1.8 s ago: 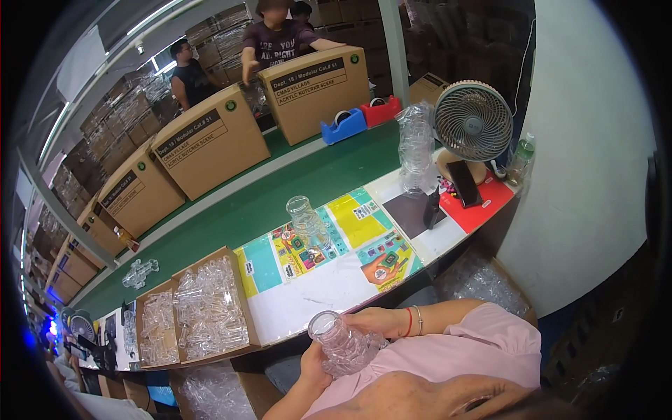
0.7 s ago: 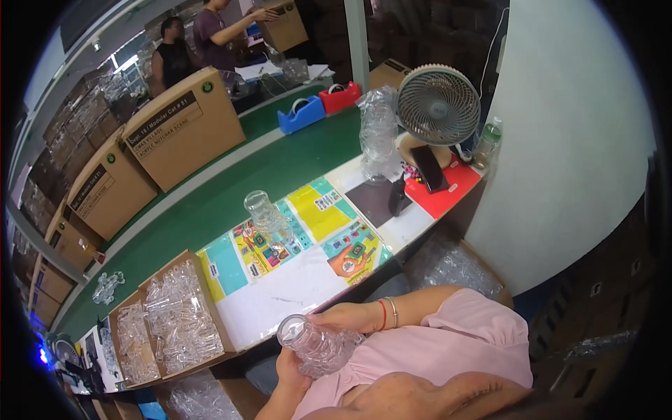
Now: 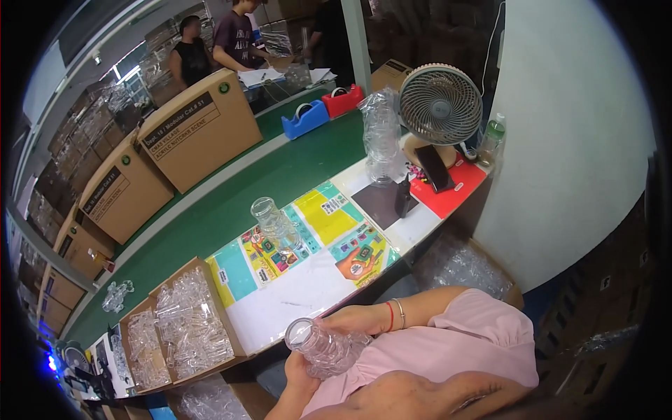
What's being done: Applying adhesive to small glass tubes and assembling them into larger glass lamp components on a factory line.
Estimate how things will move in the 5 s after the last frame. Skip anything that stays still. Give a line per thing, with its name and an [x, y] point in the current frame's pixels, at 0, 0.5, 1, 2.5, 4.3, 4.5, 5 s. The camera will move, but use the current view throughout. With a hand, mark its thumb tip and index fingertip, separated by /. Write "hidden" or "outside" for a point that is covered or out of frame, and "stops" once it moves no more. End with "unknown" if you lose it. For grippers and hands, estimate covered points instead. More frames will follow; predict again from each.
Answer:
clear nutcracker-shaped body with side tubes: [323, 348] [325, 348] [324, 348] [340, 336] [370, 379] [369, 376] [361, 377]
left hand: [300, 340]/[315, 331] [302, 341]/[317, 333] [300, 340]/[316, 330] [316, 336]/[332, 327] [351, 381]/[363, 340] [349, 375]/[367, 347] [333, 367]/[355, 341]
right hand: [316, 323]/[306, 335] [318, 324]/[305, 339] [316, 319]/[306, 340] [335, 315]/[327, 328] [369, 360]/[342, 378] [365, 360]/[342, 378] [348, 354]/[330, 371]

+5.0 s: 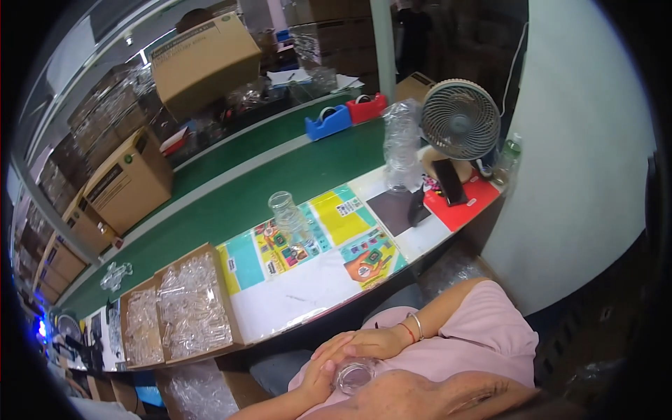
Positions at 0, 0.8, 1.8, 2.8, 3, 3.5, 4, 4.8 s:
clear nutcracker-shaped body with side tubes: [356, 375] [350, 369] [347, 363] [348, 362] [353, 365] [350, 359] [346, 361] [351, 368]
right hand: [347, 351]/[326, 366] [341, 344]/[322, 362] [341, 342]/[322, 360] [342, 344]/[321, 359] [344, 343]/[324, 358] [338, 338]/[319, 356] [344, 348]/[319, 362] [348, 352]/[323, 365]

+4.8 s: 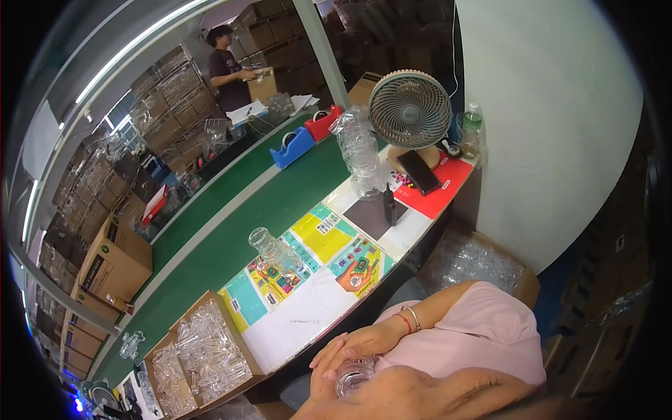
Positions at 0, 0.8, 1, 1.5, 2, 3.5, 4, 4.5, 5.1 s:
left hand: [330, 368]/[347, 338] [331, 373]/[344, 342] [329, 373]/[342, 342] [326, 368]/[342, 339] [327, 372]/[346, 342] [331, 367]/[349, 343] [342, 365]/[357, 341] [341, 365]/[352, 336] [349, 373]/[360, 342]
right hand: [348, 361]/[330, 377] [339, 354]/[329, 376] [338, 355]/[326, 375] [339, 360]/[329, 378] [341, 364]/[328, 382] [336, 352]/[328, 376] [347, 353]/[336, 371] stops

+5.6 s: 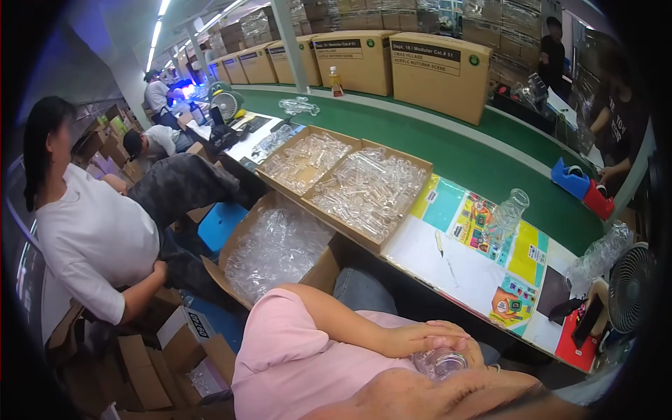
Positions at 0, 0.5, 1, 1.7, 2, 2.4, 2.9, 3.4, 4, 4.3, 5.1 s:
clear nutcracker-shaped body with side tubes: [440, 363] [443, 360] [437, 341] [444, 337] [440, 351] [440, 349] [434, 350] [444, 352] [447, 350] [435, 341] [446, 341]
left hand: [440, 344]/[462, 339] [441, 339]/[460, 339] [442, 316]/[453, 324] [443, 311]/[457, 321] [434, 328]/[452, 329] [433, 328]/[452, 327] [432, 328]/[450, 323] [438, 333]/[460, 335] [452, 328]/[471, 330] [438, 320]/[458, 320] [443, 323]/[460, 324]
right hand: [465, 338]/[429, 341] [459, 336]/[430, 336] [450, 325]/[435, 328] [456, 317]/[438, 313] [461, 336]/[431, 331] [464, 329]/[431, 325] [450, 332]/[427, 328] [441, 350]/[428, 329] [454, 329]/[432, 317] [455, 315]/[423, 311] [456, 318]/[431, 319]

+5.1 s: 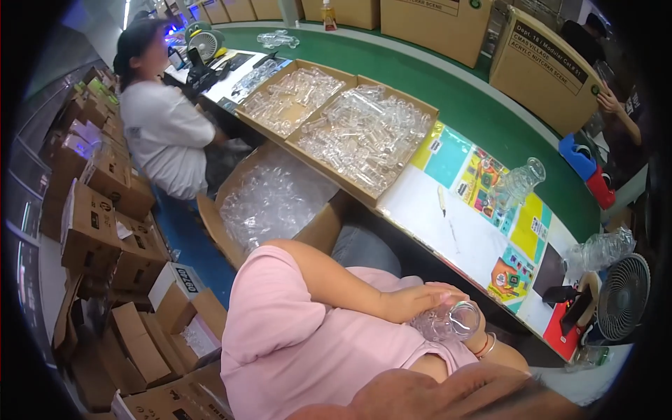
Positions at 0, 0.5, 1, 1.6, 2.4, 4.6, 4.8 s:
clear nutcracker-shaped body with side tubes: [446, 320] [434, 283] [442, 154] [447, 123] [413, 76] stops
left hand: [443, 297]/[459, 298] [415, 281]/[425, 269] [417, 182]/[421, 167] [420, 124]/[423, 124] [400, 107]/[403, 87] [293, 79]/[287, 69] [301, 81]/[293, 67]
right hand: [458, 294]/[430, 289] [457, 276]/[440, 264] [473, 257]/[483, 233] [454, 268]/[465, 252] [448, 276]/[458, 259] [467, 275]/[472, 266] [467, 274]/[473, 265]

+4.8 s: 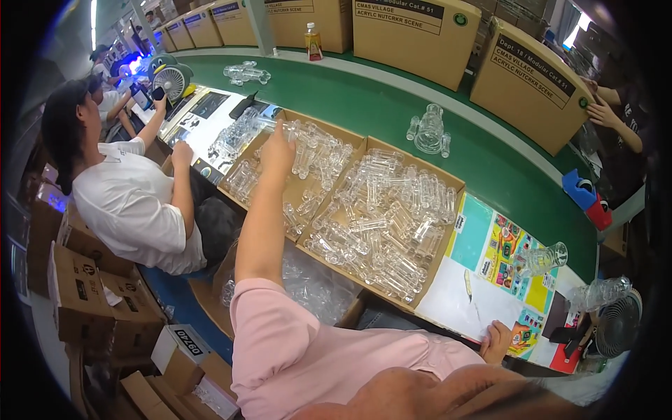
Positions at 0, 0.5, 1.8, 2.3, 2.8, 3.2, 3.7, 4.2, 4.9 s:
small clear tube: [269, 124] [366, 167] hidden hidden hidden hidden hidden hidden hidden
left hand: [294, 141]/[283, 122] outside/[411, 402] outside [437, 330]/[430, 329] unknown
right hand: [485, 337]/[491, 327] [481, 336]/[489, 326] [474, 332]/[479, 327] [473, 332]/[478, 326] [465, 325]/[481, 310] [467, 318]/[477, 305] [468, 315]/[477, 301] [472, 324]/[480, 310] [478, 332]/[485, 316]

